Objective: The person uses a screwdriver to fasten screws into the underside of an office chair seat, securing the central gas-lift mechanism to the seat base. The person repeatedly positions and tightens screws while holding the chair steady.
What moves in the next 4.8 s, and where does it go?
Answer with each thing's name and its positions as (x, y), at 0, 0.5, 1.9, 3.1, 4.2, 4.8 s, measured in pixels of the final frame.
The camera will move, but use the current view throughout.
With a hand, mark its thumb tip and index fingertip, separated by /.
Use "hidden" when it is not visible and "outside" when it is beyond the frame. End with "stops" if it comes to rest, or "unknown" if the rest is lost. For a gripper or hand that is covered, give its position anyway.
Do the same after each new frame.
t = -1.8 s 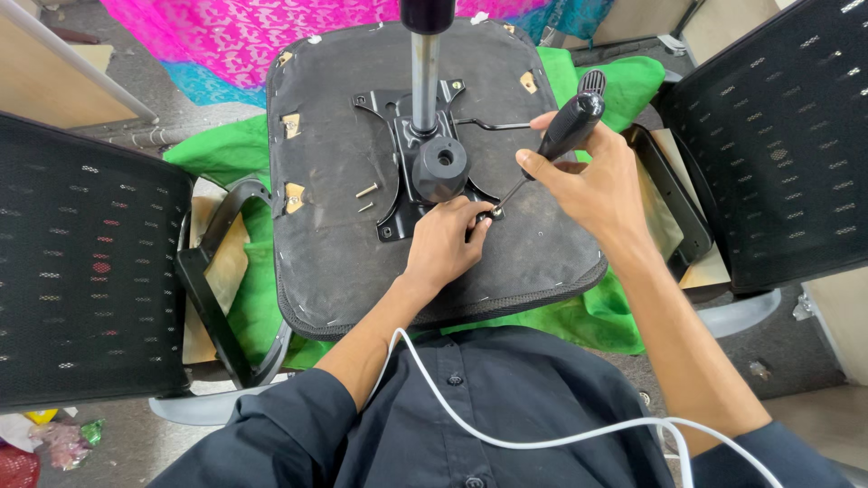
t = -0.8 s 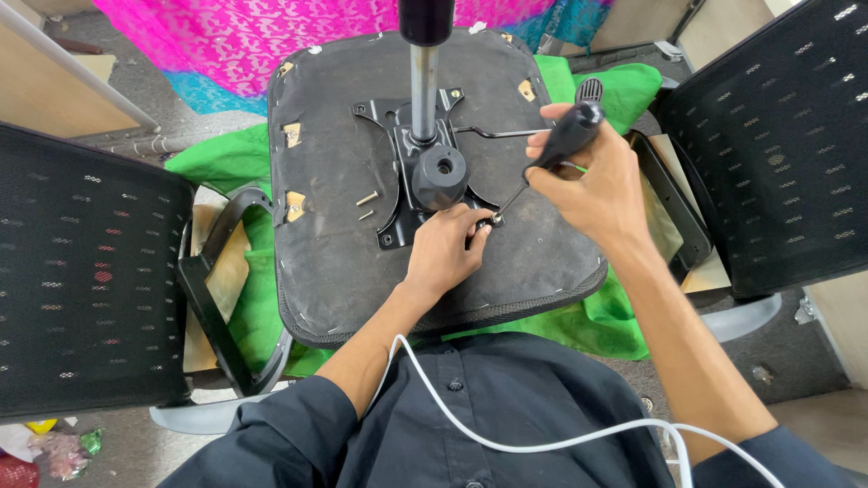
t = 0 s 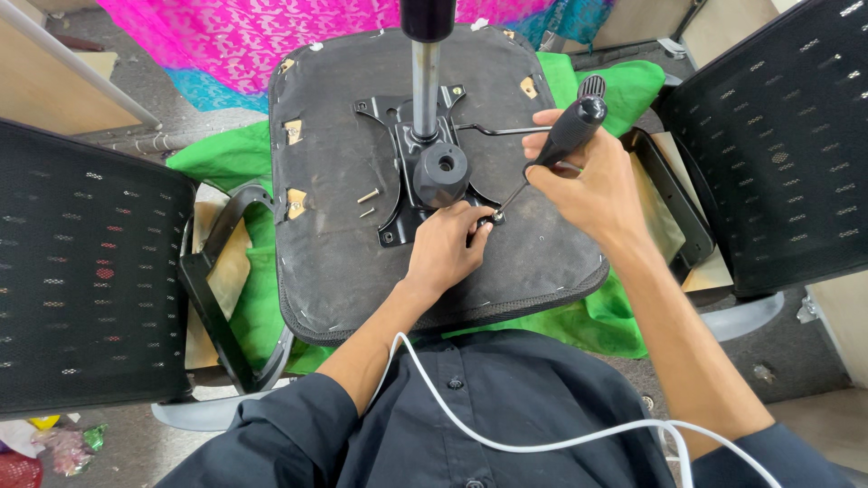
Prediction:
right hand: (529, 170)/(537, 125) (533, 173)/(536, 124) (527, 161)/(538, 132) (526, 161)/(536, 126) (538, 161)/(544, 116) (540, 163)/(550, 109)

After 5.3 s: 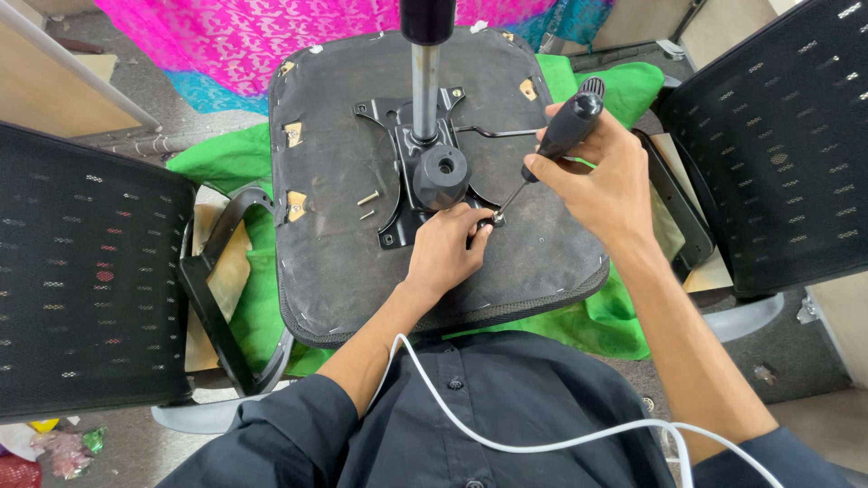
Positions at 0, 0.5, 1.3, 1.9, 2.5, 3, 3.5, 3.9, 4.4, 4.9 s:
right hand: (531, 160)/(549, 116) (521, 165)/(541, 130) (524, 166)/(544, 119) (524, 161)/(547, 121) (520, 165)/(543, 127) stops

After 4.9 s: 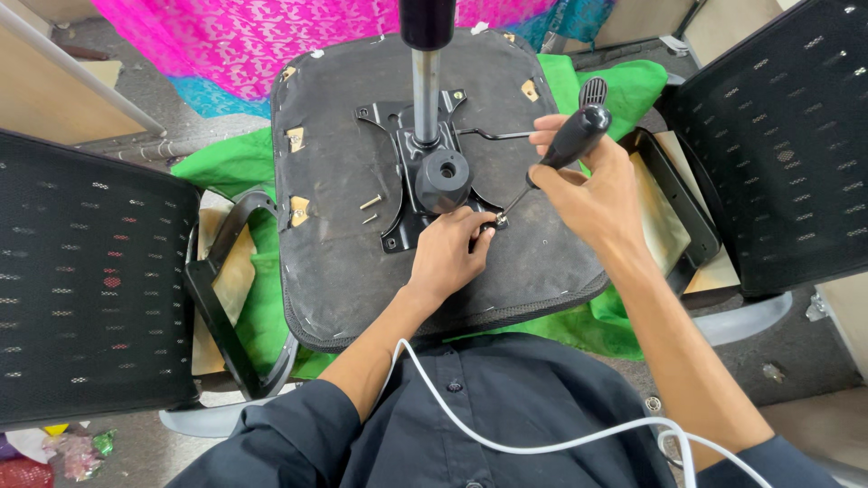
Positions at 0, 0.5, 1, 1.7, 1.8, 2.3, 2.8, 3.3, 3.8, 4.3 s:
black-handled screwdriver: (563, 150) (564, 149) (557, 146) (569, 157) (571, 162) (578, 158) (597, 190) (570, 203) stops
left hand: (491, 232)/(493, 219) (490, 233)/(492, 220) (489, 233)/(492, 220) (490, 234)/(491, 220) (494, 235)/(493, 218) (506, 226)/(496, 218) (508, 230)/(499, 218) (507, 227)/(492, 222) stops
right hand: (532, 169)/(540, 129) (539, 169)/(546, 121) (529, 171)/(547, 126) (534, 174)/(553, 121) (539, 177)/(551, 116) (540, 158)/(557, 118) (591, 171)/(614, 168) (567, 188)/(566, 191) stops

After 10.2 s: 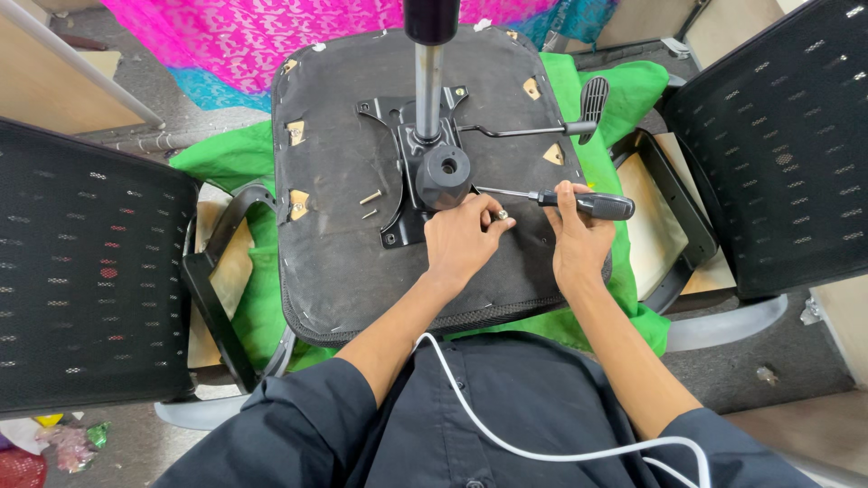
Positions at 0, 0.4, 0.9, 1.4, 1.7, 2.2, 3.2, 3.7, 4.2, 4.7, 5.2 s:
black-handled screwdriver: (570, 201) (570, 200) (569, 200) (570, 200) (570, 201) (571, 200) (571, 201) (572, 203) (571, 199) (582, 146) (540, 51)
silver screw: (502, 214) (502, 214) (503, 213) (503, 214) (503, 214) (503, 213) (502, 209) (469, 228) (367, 203) (370, 200) (373, 198)
left hand: (510, 222)/(494, 218) (508, 219)/(492, 219) (509, 219)/(495, 219) (506, 221)/(501, 213) (508, 218)/(493, 220) (505, 220)/(496, 219) (512, 216)/(495, 213) (469, 237)/(462, 226) (367, 205)/(361, 200) (368, 179)/(363, 174) (384, 147)/(382, 133)
right hand: (565, 188)/(566, 189) (566, 188)/(567, 189) (565, 188)/(567, 189) (567, 187)/(570, 187) (566, 187)/(568, 188) (567, 188)/(569, 188) (567, 188)/(569, 188) (569, 189)/(569, 190) (563, 193)/(574, 184) (565, 144)/(585, 133) (522, 54)/(553, 33)

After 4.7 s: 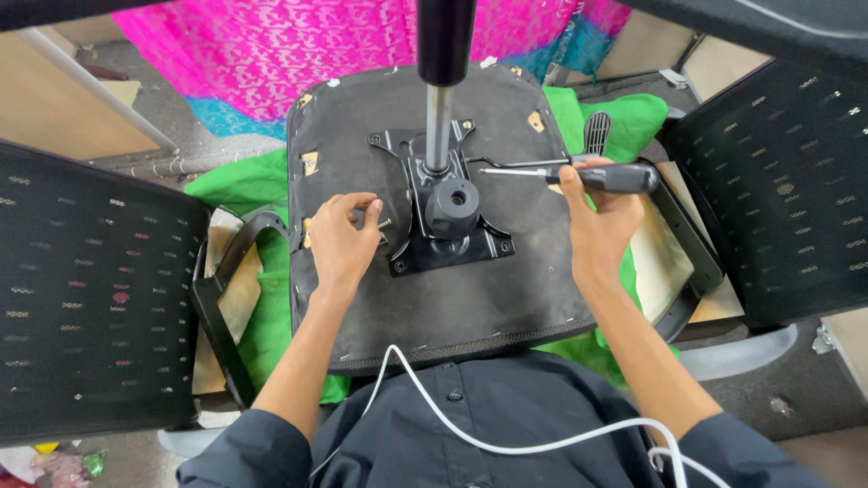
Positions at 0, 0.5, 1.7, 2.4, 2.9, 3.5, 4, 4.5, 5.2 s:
black-handled screwdriver: (580, 176) (540, 89) (499, 40) (494, 42) (496, 40) (494, 37) (489, 37) (478, 35) (481, 37)
left hand: (377, 205)/(372, 200) (392, 174)/(390, 162) (388, 173)/(389, 169) (388, 173)/(389, 167) (388, 172)/(389, 168) (388, 173)/(389, 168) (387, 172)/(388, 168) (384, 173)/(385, 167) (379, 173)/(381, 167)
right hand: (564, 174)/(583, 164) (523, 91)/(551, 73) (480, 38)/(504, 20) (476, 42)/(497, 16) (479, 41)/(497, 20) (483, 45)/(497, 14) (478, 46)/(487, 19) (471, 49)/(472, 30) (467, 56)/(484, 29)

